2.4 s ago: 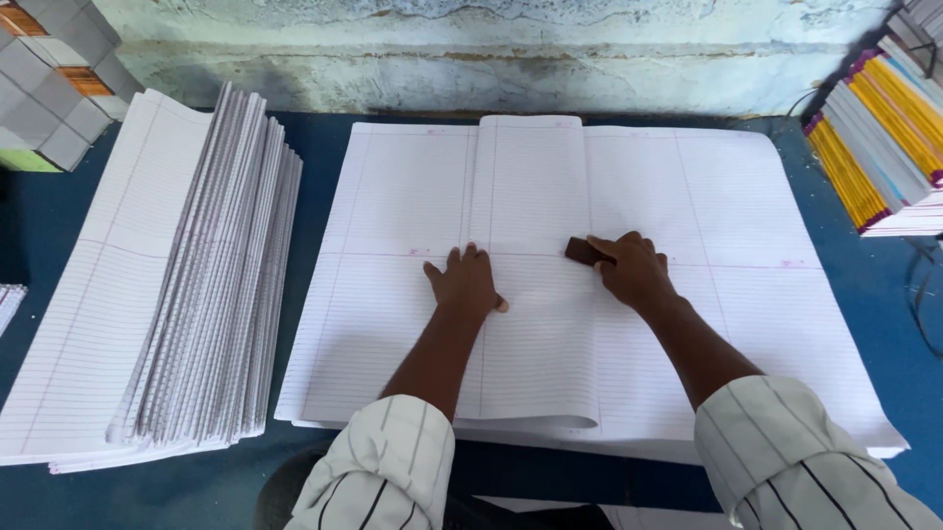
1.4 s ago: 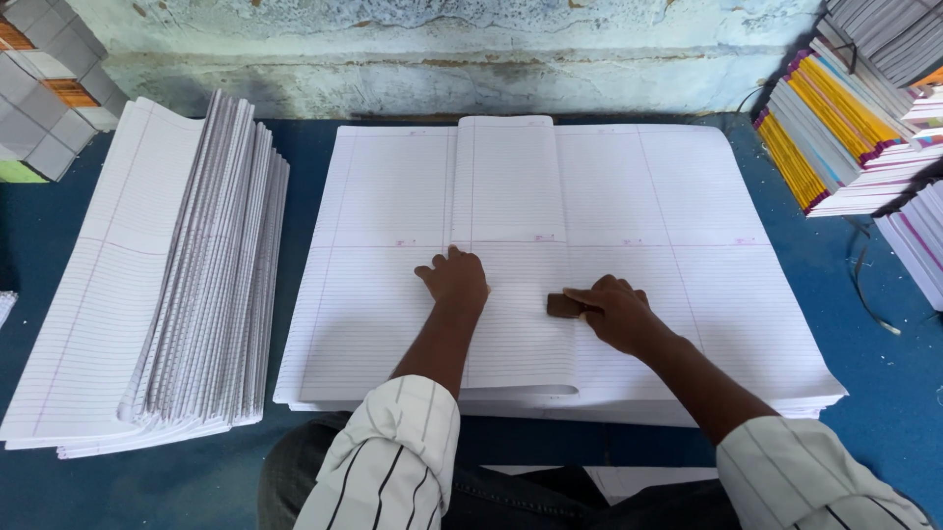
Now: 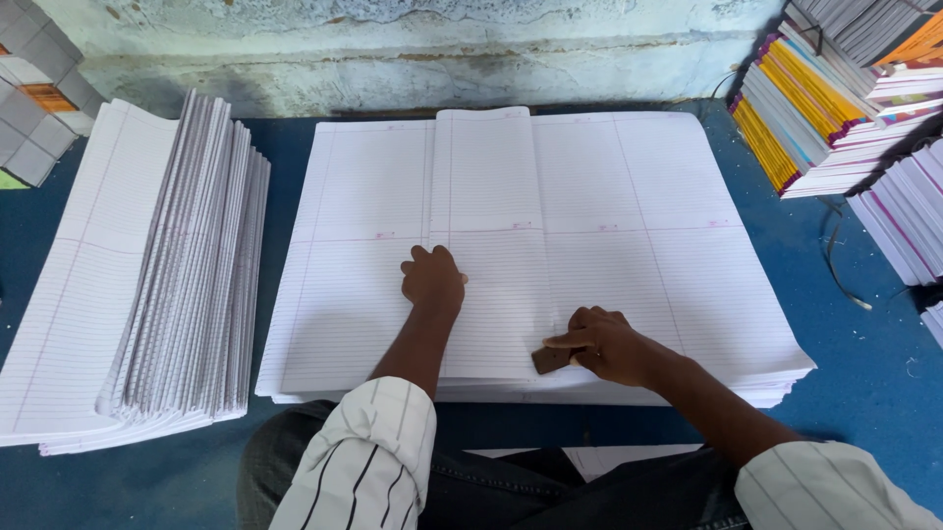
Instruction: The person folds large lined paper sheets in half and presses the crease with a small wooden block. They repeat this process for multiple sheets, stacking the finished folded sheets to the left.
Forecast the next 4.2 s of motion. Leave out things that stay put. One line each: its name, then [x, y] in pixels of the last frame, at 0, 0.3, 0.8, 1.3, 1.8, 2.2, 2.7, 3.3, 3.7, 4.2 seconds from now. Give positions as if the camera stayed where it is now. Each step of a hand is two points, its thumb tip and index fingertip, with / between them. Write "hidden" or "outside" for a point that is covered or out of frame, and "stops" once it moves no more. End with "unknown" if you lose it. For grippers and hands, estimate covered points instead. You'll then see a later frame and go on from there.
small brown wooden block: [556, 358] [554, 357] [663, 260] [807, 307] [795, 333] stops
folded lined paper sheet: [494, 240] [487, 241] [494, 243] [493, 241] [493, 238] [492, 237] [493, 238] [492, 236] [480, 232] [505, 222]
left hand: [464, 280]/[442, 272] [462, 281]/[439, 275] [464, 282]/[436, 274] [466, 283]/[432, 269] [464, 282]/[429, 264] [464, 280]/[430, 266] [467, 279]/[435, 271] [527, 277]/[502, 271] [532, 254]/[521, 261] [522, 200]/[516, 213]
right hand: [573, 361]/[547, 347] [574, 359]/[548, 345] [677, 273]/[664, 244] [817, 305]/[827, 283] [789, 313]/[811, 336] [732, 267]/[739, 253] [593, 287]/[597, 277] [535, 300]/[547, 296] [518, 292]/[521, 282] [540, 261]/[528, 280]

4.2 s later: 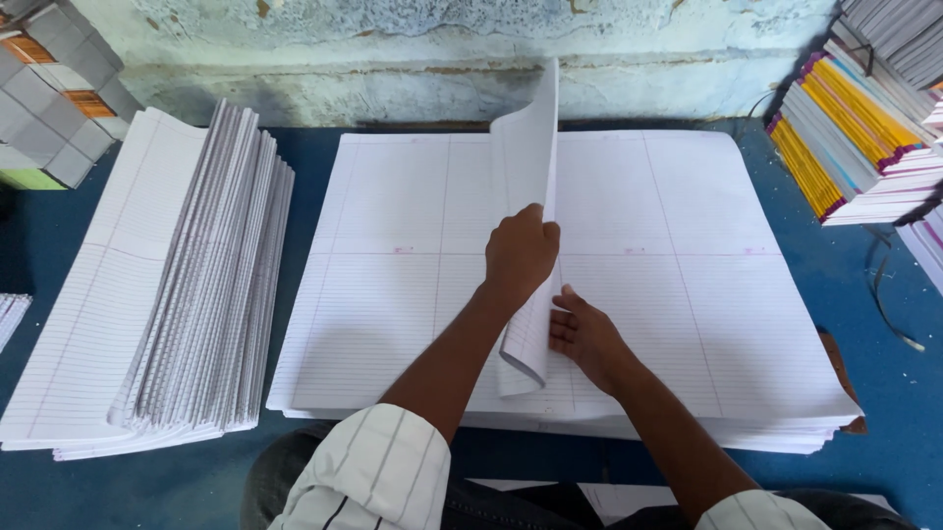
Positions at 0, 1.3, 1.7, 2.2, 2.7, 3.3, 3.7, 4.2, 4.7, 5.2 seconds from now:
folded lined paper sheet: [528, 243] [494, 261] [487, 256] [377, 201] [196, 185] [121, 256] [140, 257] [148, 257] [135, 261] [135, 261]
left hand: [546, 221]/[540, 235] [451, 294]/[427, 291] [441, 284]/[422, 266] [305, 233]/[290, 215] [86, 225]/[59, 199] [12, 300]/outside [36, 299]/[12, 280] [58, 303]/[23, 286] [107, 251]/[83, 206] [338, 248]/[322, 196]
right hand: [563, 285]/[550, 303] [521, 332]/[548, 316] [504, 319]/[526, 291] [371, 283]/[396, 246] [157, 275]/[177, 228] [50, 353]/[101, 289] [47, 357]/[116, 287] [77, 354]/[149, 288] [218, 275]/[263, 246] [415, 264]/[445, 252]

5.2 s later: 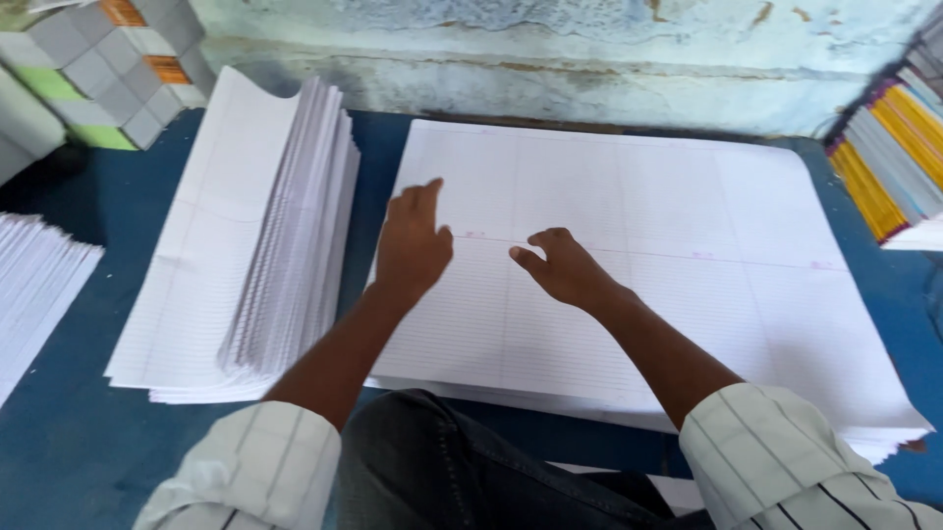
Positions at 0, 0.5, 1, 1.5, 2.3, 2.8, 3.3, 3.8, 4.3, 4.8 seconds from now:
left hand: [444, 229]/[438, 179] [554, 334]/[548, 309] [608, 350]/[603, 333] [710, 395]/[698, 368] [747, 437]/[753, 385] [757, 437]/[755, 385] [799, 444]/[778, 399] [824, 437]/[797, 399] [872, 380]/[846, 368] [831, 311]/[819, 313]
right hand: [512, 251]/[533, 244] [677, 316]/[687, 309] [826, 348]/[836, 336] [907, 404]/[912, 401] [899, 412]/[910, 418] [891, 408]/[913, 417] [902, 409]/[935, 409] [911, 403]/[923, 401] [931, 428]/[928, 454] [926, 421]/[921, 434]

